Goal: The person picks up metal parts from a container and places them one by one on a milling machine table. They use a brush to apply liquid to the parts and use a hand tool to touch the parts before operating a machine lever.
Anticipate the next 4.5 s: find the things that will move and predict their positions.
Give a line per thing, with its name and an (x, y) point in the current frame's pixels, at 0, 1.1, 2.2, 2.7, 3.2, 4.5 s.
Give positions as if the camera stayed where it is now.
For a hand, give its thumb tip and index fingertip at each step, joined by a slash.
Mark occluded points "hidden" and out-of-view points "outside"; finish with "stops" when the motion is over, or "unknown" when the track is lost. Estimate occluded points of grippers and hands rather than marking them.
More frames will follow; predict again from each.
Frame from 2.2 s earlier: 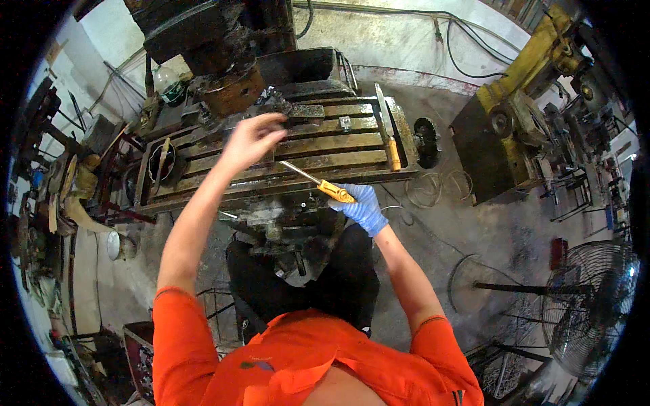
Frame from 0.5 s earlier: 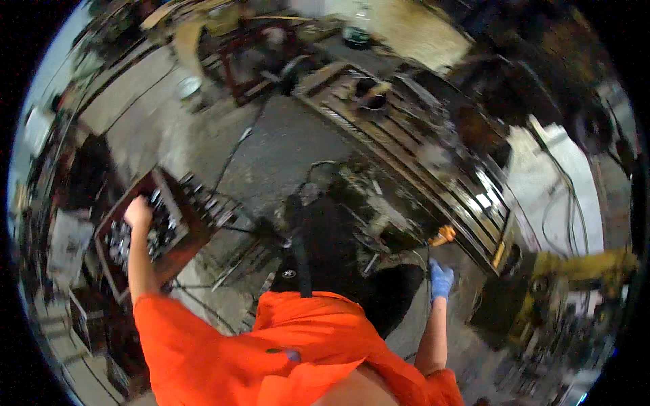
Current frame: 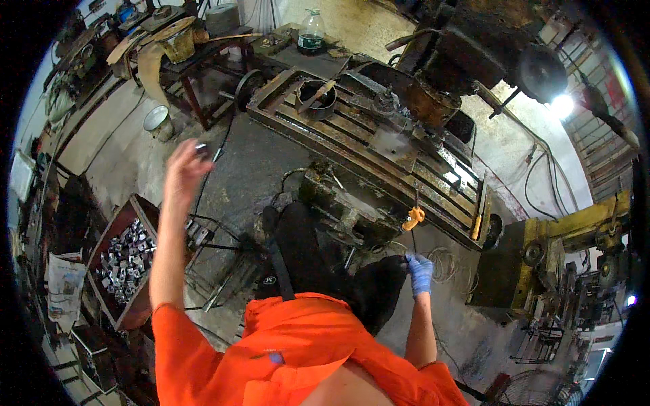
long machine feed lever: (604, 114) (604, 114) (604, 114) (604, 114) (599, 146) (564, 157)
small metal block: (203, 151) (423, 196) (404, 127) (402, 126) (400, 125) (410, 128)
left hand: (186, 150)/(193, 142) (413, 207)/(426, 180) (400, 138)/(400, 131) (398, 134)/(395, 122) (399, 133)/(397, 122) (367, 118)/(374, 104)
right hand: (407, 254)/(405, 257) (438, 190)/(423, 189) (459, 268)/(448, 266) (561, 234)/(555, 224) unknown

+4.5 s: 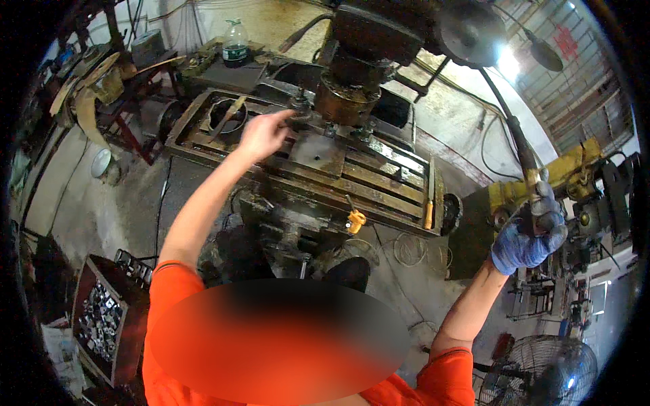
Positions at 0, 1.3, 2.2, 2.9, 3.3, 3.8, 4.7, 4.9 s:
wooden-handled brush: (229, 116) (315, 129) (311, 141) (321, 139) (324, 137) (329, 133) (237, 104) (229, 111)
long machine feed lever: (516, 132) (516, 135) (498, 136) (502, 136) (515, 136) (543, 126) (572, 91) (572, 91)
left hand: (284, 129)/(289, 113) (308, 133)/(308, 129) (292, 149)/(293, 144) (299, 150)/(300, 143) (303, 147)/(303, 141) (307, 140)/(307, 134) (223, 120)/(223, 113) (223, 131)/(221, 121)
right hand: (560, 228)/(538, 225) (561, 229)/(535, 228) (528, 230)/(505, 234) (536, 229)/(510, 229) (558, 228)/(531, 222) (597, 188)/(584, 190) (422, 219)/(416, 219) (359, 229)/(358, 227)

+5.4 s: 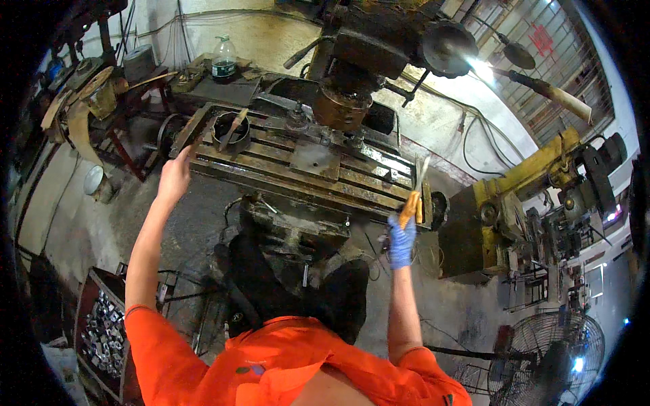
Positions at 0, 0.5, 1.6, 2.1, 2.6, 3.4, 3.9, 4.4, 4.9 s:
yellow air blow gun: (411, 203) (340, 156) (281, 242) (287, 247) (283, 255) (254, 276) (302, 253) (365, 214) (357, 220)
small metal block: hidden hidden hidden hidden (100, 295) (115, 242) (239, 196) (299, 166) (319, 151)
left hand: (187, 160)/(190, 145) (193, 185)/(196, 170) (144, 257)/(140, 240) (98, 309)/(96, 301) (104, 303)/(104, 302) (111, 239)/(114, 231) (227, 189)/(236, 190) (300, 173)/(302, 160) (313, 157)/(316, 146)
right hand: (387, 216)/(392, 210) (343, 172)/(355, 174) (303, 259)/(313, 253) (310, 263)/(316, 256) (305, 271)/(311, 260) (280, 289)/(283, 273) (312, 275)/(320, 261) (363, 237)/(370, 235) (347, 227)/(353, 224)

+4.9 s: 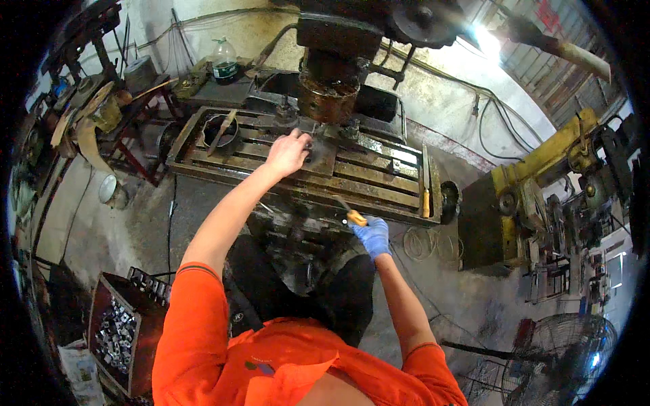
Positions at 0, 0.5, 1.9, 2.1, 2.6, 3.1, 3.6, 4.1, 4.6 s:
wooden-handled brush: (222, 131) (222, 131) (222, 131) (222, 131) (222, 131) (221, 126) (305, 130) (307, 136) (307, 145)
long machine feed lever: (554, 46) (554, 46) (497, 104) (498, 105) (496, 106) (494, 103) (495, 107) (488, 107) (478, 109)
small metal block: (308, 145) (313, 141) (317, 130) stops
left hand: (304, 152)/(307, 140) (311, 148)/(311, 141) (320, 138)/(310, 133) (317, 137)/(308, 130) (259, 143)/(256, 128) (216, 141)/(213, 134) (297, 132)/(297, 130) (297, 142)/(298, 139) (288, 154)/(291, 151)
right hand: (346, 222)/(354, 219) (361, 238)/(367, 236) (550, 186)/(530, 173) (550, 182)/(529, 170) (548, 193)/(525, 188) (548, 183)/(526, 177) (550, 187)/(525, 180) (537, 196)/(513, 185) (520, 201)/(497, 188)

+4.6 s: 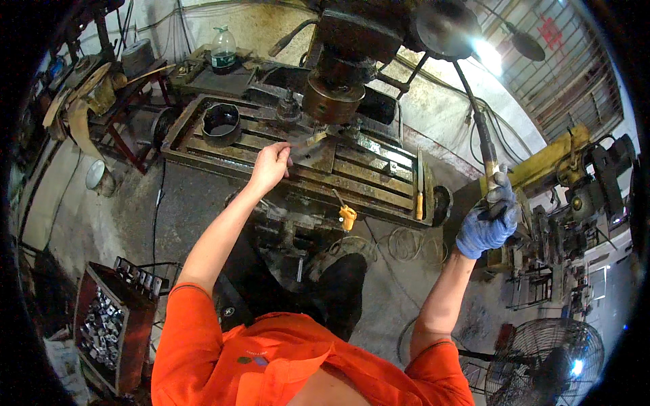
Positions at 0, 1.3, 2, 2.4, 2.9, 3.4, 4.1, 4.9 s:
yellow air blow gun: (347, 213) (347, 213) (347, 213) (347, 213) (347, 213) (417, 197) (320, 177) (276, 262)
wooden-handled brush: (308, 142) (313, 136) (317, 130) (306, 129) (230, 112) (224, 121) stops
long machine feed lever: (480, 122) (545, 139) (559, 100) (588, 110) (559, 71) stops
left hand: (288, 149)/(291, 146) (294, 140)/(292, 137) (301, 134)/(300, 131) (283, 135)/(282, 130) (221, 129)/(217, 124) (191, 147)/(187, 141) (159, 196)/(158, 182) (104, 321)/(97, 307)
right hand: (514, 208)/(493, 196) (541, 185)/(530, 167) (577, 115)/(584, 111) (559, 131)/(563, 124) (341, 227)/(343, 223) (387, 212)/(395, 204) (330, 202)/(347, 201) (292, 284)/(300, 273)

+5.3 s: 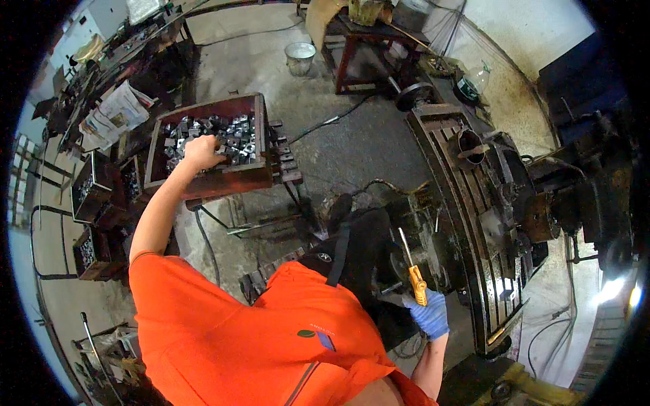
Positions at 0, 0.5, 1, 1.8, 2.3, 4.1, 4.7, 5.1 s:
yellow air blow gun: (415, 276) (418, 283) (431, 259) (473, 284) (471, 291) stops
small metal block: hidden (223, 133) (404, 191) (491, 224) (496, 221) (504, 220) stops
left hand: (222, 158)/(214, 151) (231, 142)/(225, 128) (412, 181)/(411, 178) (499, 216)/(495, 217) (489, 220)/(497, 221) (501, 224)/(505, 214) stops
right hand: (403, 297)/(415, 299) (402, 303)/(409, 300) (409, 281)/(415, 286) (455, 287)/(459, 286) (451, 311)/(453, 310) unknown

